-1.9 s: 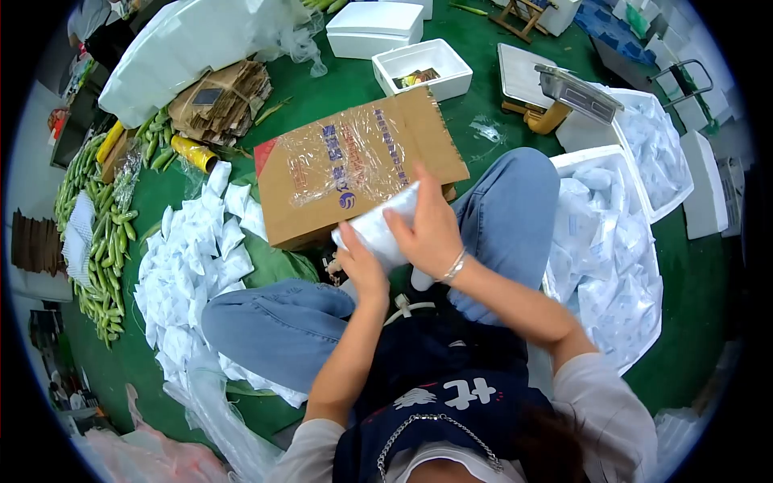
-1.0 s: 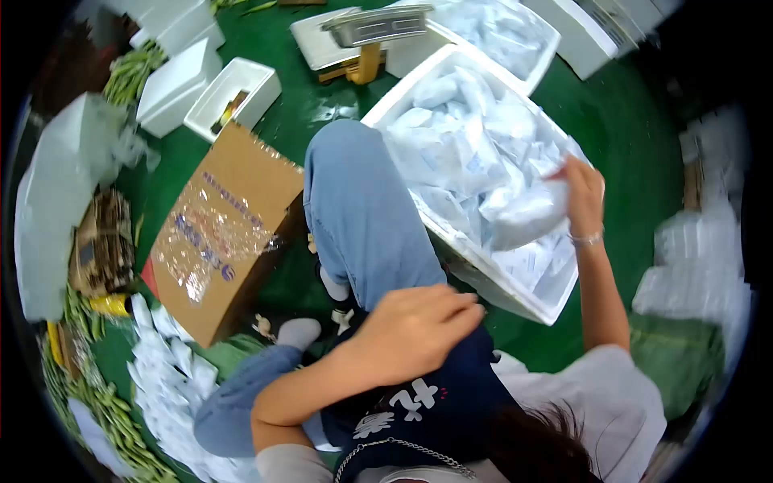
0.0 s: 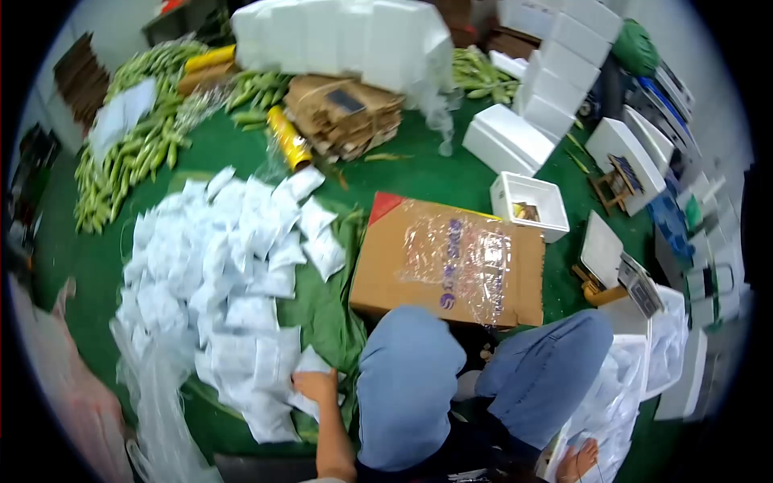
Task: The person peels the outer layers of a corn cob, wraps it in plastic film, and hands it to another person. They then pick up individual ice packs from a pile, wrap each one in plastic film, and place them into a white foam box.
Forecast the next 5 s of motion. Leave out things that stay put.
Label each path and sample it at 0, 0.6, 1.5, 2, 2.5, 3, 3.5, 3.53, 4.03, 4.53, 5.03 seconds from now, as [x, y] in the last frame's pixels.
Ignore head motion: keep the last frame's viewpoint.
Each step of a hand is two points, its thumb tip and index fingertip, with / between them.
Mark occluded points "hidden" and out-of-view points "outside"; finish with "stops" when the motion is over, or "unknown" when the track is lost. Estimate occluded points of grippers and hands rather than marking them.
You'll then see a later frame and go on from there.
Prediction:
white ice pack: [313, 377] [278, 349] [457, 252] [451, 272] [470, 263] [473, 298] [454, 313] [460, 309] [463, 300] [439, 445] [517, 354]
left hand: [334, 370]/[292, 374] [277, 370]/[242, 308] [406, 281]/[392, 274] [446, 278]/[446, 271] [449, 272]/[458, 249] [471, 291]/[456, 280] [465, 292]/[458, 276] [470, 291]/[463, 273] [470, 281]/[458, 278] [457, 423]/[435, 437] [522, 356]/[514, 345]
right hand: [575, 448]/[593, 440] [559, 364]/[576, 311] [464, 282]/[484, 242] [452, 301]/[459, 256] [479, 302]/[493, 286] [494, 278]/[492, 273] [469, 339]/[466, 314] [474, 335]/[467, 314] [458, 258]/[440, 272] [439, 303]/[441, 286] [533, 323]/[529, 321]

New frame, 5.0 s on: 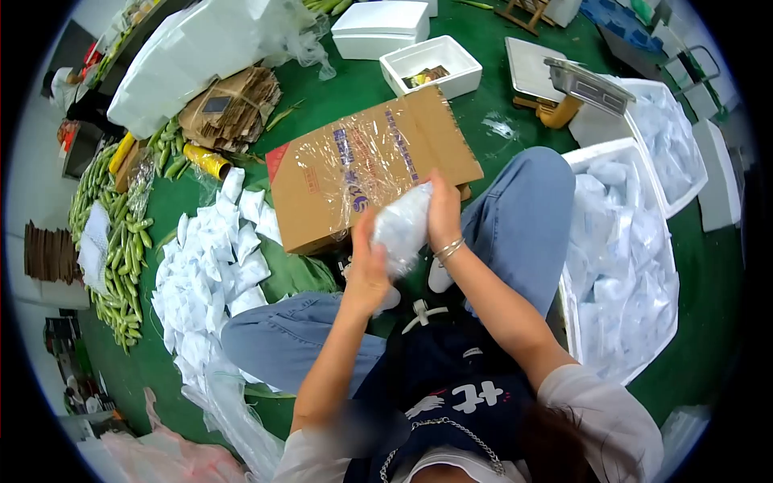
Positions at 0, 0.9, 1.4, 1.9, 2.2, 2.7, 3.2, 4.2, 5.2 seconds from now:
white ice pack: [402, 227] [635, 179] hidden hidden hidden hidden hidden hidden hidden
white ice pack: hidden hidden [290, 316] [245, 257] [298, 130] [345, 170] [350, 182] [351, 222] [365, 200]
left hand: [380, 231]/[388, 220] [503, 181]/[505, 154] [291, 320]/[267, 316] [258, 274]/[243, 263] [292, 162]/[292, 144] [325, 219]/[324, 226] [351, 203]/[349, 166] [358, 212]/[361, 203] [370, 180]/[349, 184]
right hand: [418, 184]/[419, 183] [668, 167]/[655, 167] [651, 165]/[648, 144] [371, 189]/[357, 154] [281, 166]/[293, 131] [366, 197]/[360, 148] [361, 191]/[352, 160] [387, 227]/[362, 196] [350, 179]/[355, 188]

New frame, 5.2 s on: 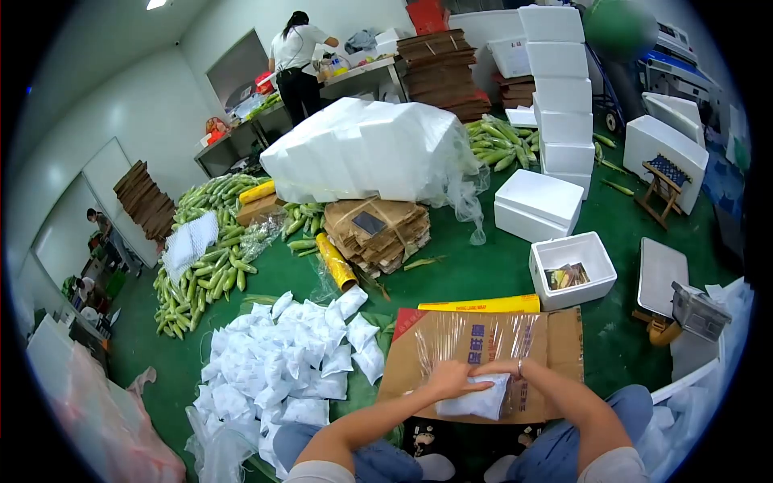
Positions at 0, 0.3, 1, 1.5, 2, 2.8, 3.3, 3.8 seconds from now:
white ice pack: [475, 397] [470, 450] outside outside outside hidden hidden hidden
left hand: [489, 386]/[467, 378] [487, 418]/[495, 427] outside [420, 463]/[433, 459] outside [360, 406]/[358, 401] [274, 434]/[277, 439] unknown
right hand: [472, 375]/[470, 379] [462, 398]/[456, 398] [439, 443]/[432, 441] outside/[477, 469] outside unknown

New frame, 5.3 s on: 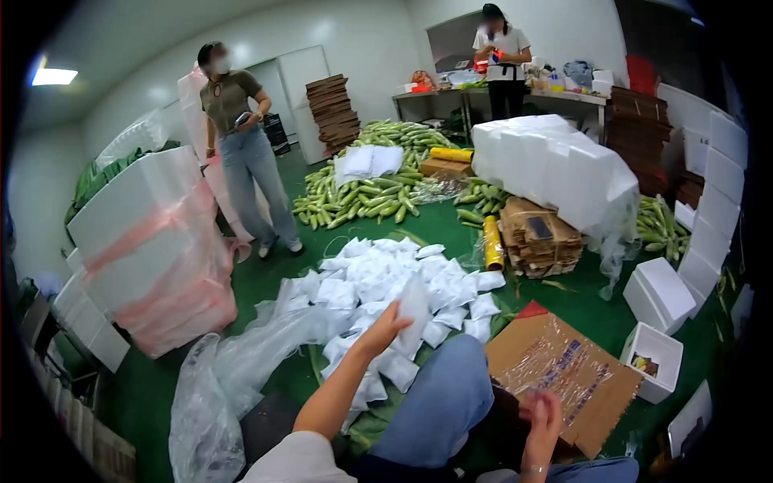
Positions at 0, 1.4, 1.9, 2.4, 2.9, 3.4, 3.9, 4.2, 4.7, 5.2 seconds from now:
white ice pack: [413, 309] [537, 384] [548, 385] [559, 381] [562, 384] [520, 403] [556, 387] [535, 399] [434, 462] [544, 395]
left hand: [412, 326]/[412, 306] [496, 365]/[486, 378] [534, 396]/[561, 374] [537, 383]/[566, 373] [539, 390]/[567, 374] [540, 391]/[523, 391] [562, 385]/[562, 367] [562, 389]/[550, 381] [460, 463]/[451, 471] [535, 371]/[539, 367]
right hand: [537, 404]/[540, 392] [533, 409]/[559, 380] [543, 401]/[555, 380] [540, 420]/[561, 411] [598, 399]/[600, 397] [526, 429]/[544, 403] [566, 356]/[551, 369] [557, 368]/[545, 375] [541, 379]/[543, 374] [573, 381]/[592, 377]

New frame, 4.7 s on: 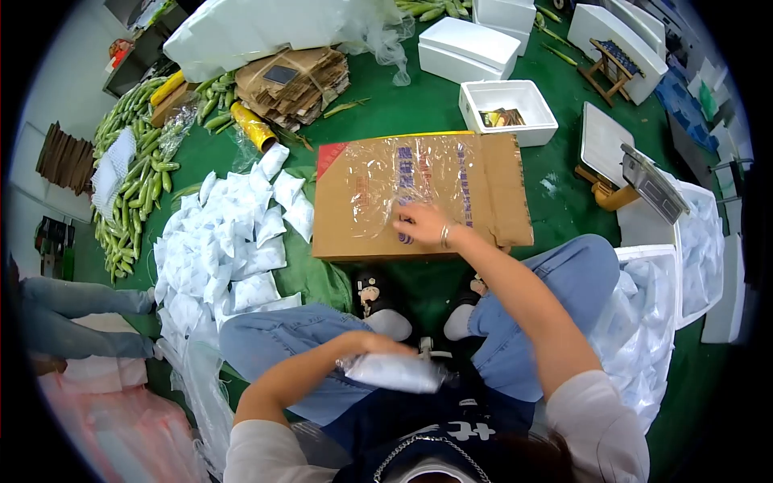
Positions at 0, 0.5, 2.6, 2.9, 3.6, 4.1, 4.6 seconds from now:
white ice pack: [394, 372] [413, 257] hidden hidden hidden hidden hidden
white ice pack: hidden hidden hidden [178, 289] [389, 173] [394, 201] [415, 192]
left hand: [413, 355]/[417, 361] [374, 241]/[378, 227] unknown
right hand: [396, 224]/[395, 213] [433, 220]/[455, 195] unknown

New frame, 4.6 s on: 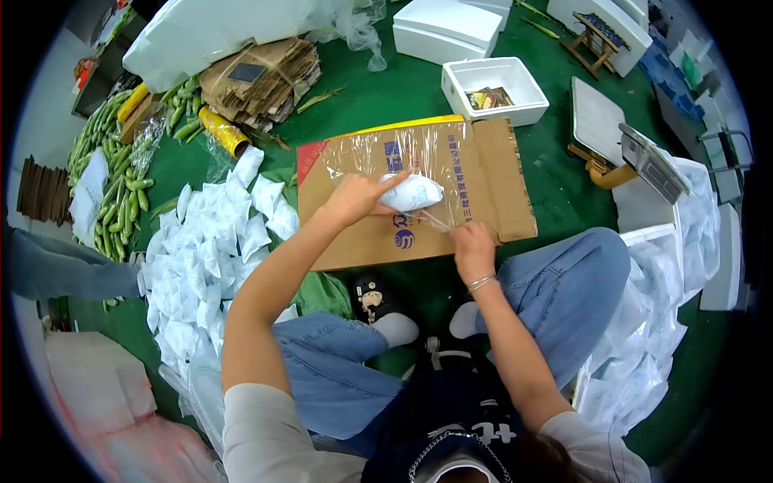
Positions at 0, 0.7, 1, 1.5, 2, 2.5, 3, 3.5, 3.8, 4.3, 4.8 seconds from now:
white ice pack: [409, 193] [397, 253] [394, 248] [408, 216] [385, 382] [381, 305] [403, 374] [427, 365] [432, 400] [418, 422] [427, 377]
left hand: [390, 213]/[406, 173] [402, 234]/[393, 237] [401, 218]/[389, 211] [419, 202]/[396, 193] [425, 350]/[422, 353] [346, 316]/[383, 298] [395, 321]/[425, 332] [431, 368]/[411, 358] [436, 405]/[422, 389] [438, 459]/[429, 437] unknown
right hand: [453, 238]/[456, 222] [428, 276]/[418, 239] [429, 271]/[416, 225] [391, 170]/[389, 187] [394, 227]/[383, 203] [381, 222]/[380, 244] [396, 425]/[376, 405] [411, 320]/[407, 315] [429, 389]/[441, 366] [455, 398]/[439, 383] [461, 392]/[451, 371]

